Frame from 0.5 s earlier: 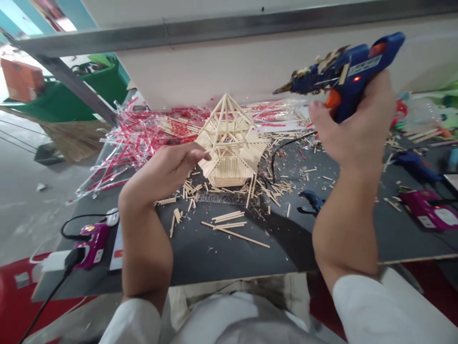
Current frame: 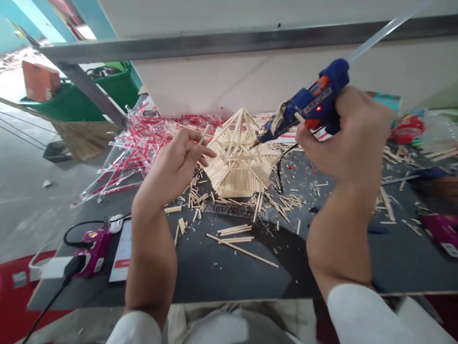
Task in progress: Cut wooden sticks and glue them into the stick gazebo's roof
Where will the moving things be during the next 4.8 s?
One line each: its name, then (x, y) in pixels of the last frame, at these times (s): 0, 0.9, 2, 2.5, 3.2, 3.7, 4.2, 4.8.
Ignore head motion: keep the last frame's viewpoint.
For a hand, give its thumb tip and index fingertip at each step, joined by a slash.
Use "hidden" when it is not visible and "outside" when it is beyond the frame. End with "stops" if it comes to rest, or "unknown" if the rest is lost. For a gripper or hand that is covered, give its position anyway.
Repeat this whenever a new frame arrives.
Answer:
blue hot glue gun: (313, 103) (314, 105) (296, 112) (311, 105) (338, 93) (337, 95) (303, 108) (289, 114)
short wooden stick: (203, 136) (212, 139) (215, 143) (219, 152) stops
left hand: (204, 148)/(206, 147) (216, 144)/(214, 146) (219, 150)/(215, 152) (223, 157)/(219, 159) (222, 161)/(217, 161) stops
right hand: (306, 129)/(313, 117) (303, 134)/(311, 115) (288, 131)/(293, 115) unknown

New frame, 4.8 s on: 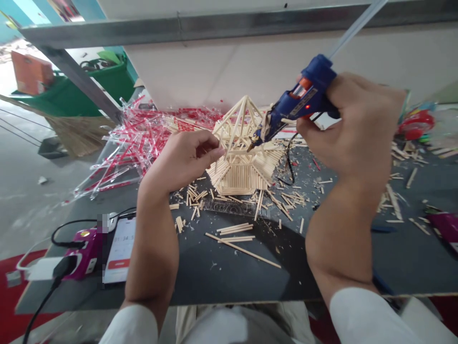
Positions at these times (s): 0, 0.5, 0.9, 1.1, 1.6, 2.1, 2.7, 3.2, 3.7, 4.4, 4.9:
blue hot glue gun: (299, 100) (293, 104) (290, 105) (289, 106) (288, 107) (341, 63) (343, 52) (338, 55) (335, 53) (335, 60) (391, 55)
right hand: (302, 125)/(296, 96) (300, 123)/(290, 93) (301, 123)/(289, 93) (301, 122)/(290, 90) (296, 121)/(289, 90) (314, 104)/(337, 61) (319, 105)/(335, 59) (320, 104)/(332, 56) (326, 101)/(335, 54) (322, 102)/(337, 44) (343, 99)/(368, 85)

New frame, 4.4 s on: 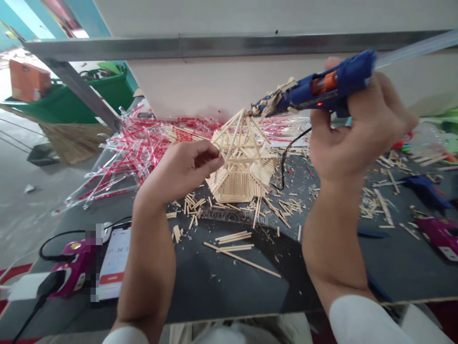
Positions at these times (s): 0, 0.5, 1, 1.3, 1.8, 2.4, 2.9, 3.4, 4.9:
blue hot glue gun: (321, 92) (368, 81) (314, 185) stops
short wooden stick: (220, 156) (225, 157) (232, 157) (233, 153) (234, 152) (242, 154) (243, 149) (241, 145) (241, 143)
left hand: (223, 162)/(220, 165) (226, 162)/(221, 165) (235, 162)/(231, 167) (237, 159)/(233, 166) (239, 157)/(234, 161) (233, 143)/(228, 137) (232, 146)/(231, 143) (230, 149)/(233, 137) (230, 149)/(232, 140)
right hand: (312, 118)/(322, 70) (331, 114)/(352, 102) (309, 159)/(325, 159) (249, 171)/(251, 177) (224, 180)/(232, 189) (242, 170)/(238, 179) (240, 167)/(236, 175) (238, 166)/(236, 178) (240, 164)/(235, 173)

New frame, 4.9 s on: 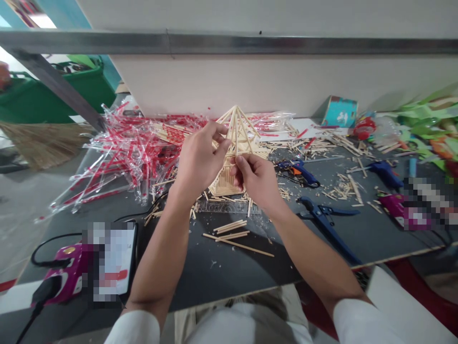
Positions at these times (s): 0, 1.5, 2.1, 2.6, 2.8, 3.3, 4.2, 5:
left hand: (226, 142)/(227, 134) (233, 136)/(229, 142) (233, 135)/(228, 142) (234, 135)/(228, 141) (234, 135)/(228, 141) (234, 137)/(227, 143) (235, 142)/(227, 143) (211, 137)/(214, 137)
right hand: (236, 155)/(231, 165) (235, 154)/(232, 165) (234, 155)/(231, 165) (235, 154)/(231, 165) (235, 154)/(231, 165) (238, 155)/(233, 167) (234, 160)/(235, 174) (275, 173)/(268, 179)

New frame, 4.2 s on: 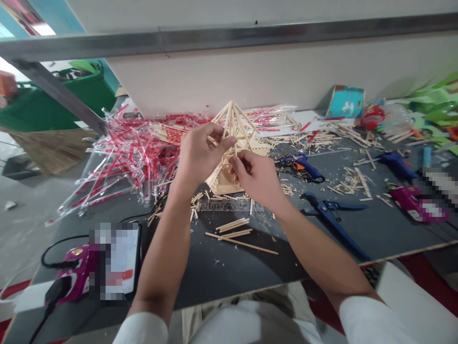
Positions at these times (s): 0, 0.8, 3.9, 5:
left hand: (233, 140)/(225, 141) (207, 135)/(211, 135) (344, 211)/(344, 203) (215, 168)/(203, 186)
right hand: (232, 158)/(234, 172) (276, 170)/(268, 176) outside (255, 143)/(257, 148)

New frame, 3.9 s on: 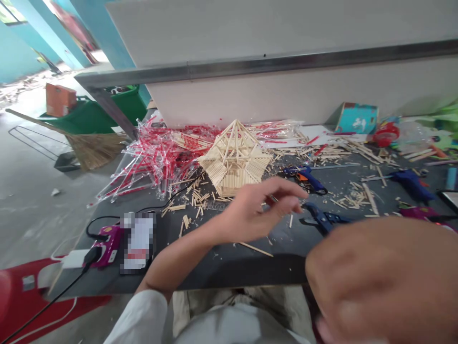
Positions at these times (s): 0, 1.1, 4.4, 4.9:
blue hot glue gun: (306, 178) (306, 178) (327, 121) (328, 116)
left hand: (302, 203)/(307, 199) (221, 171)/(209, 185) unknown
right hand: (341, 342)/(307, 308) (258, 152)/(260, 156) (311, 138)/(323, 135) (310, 138)/(321, 128)

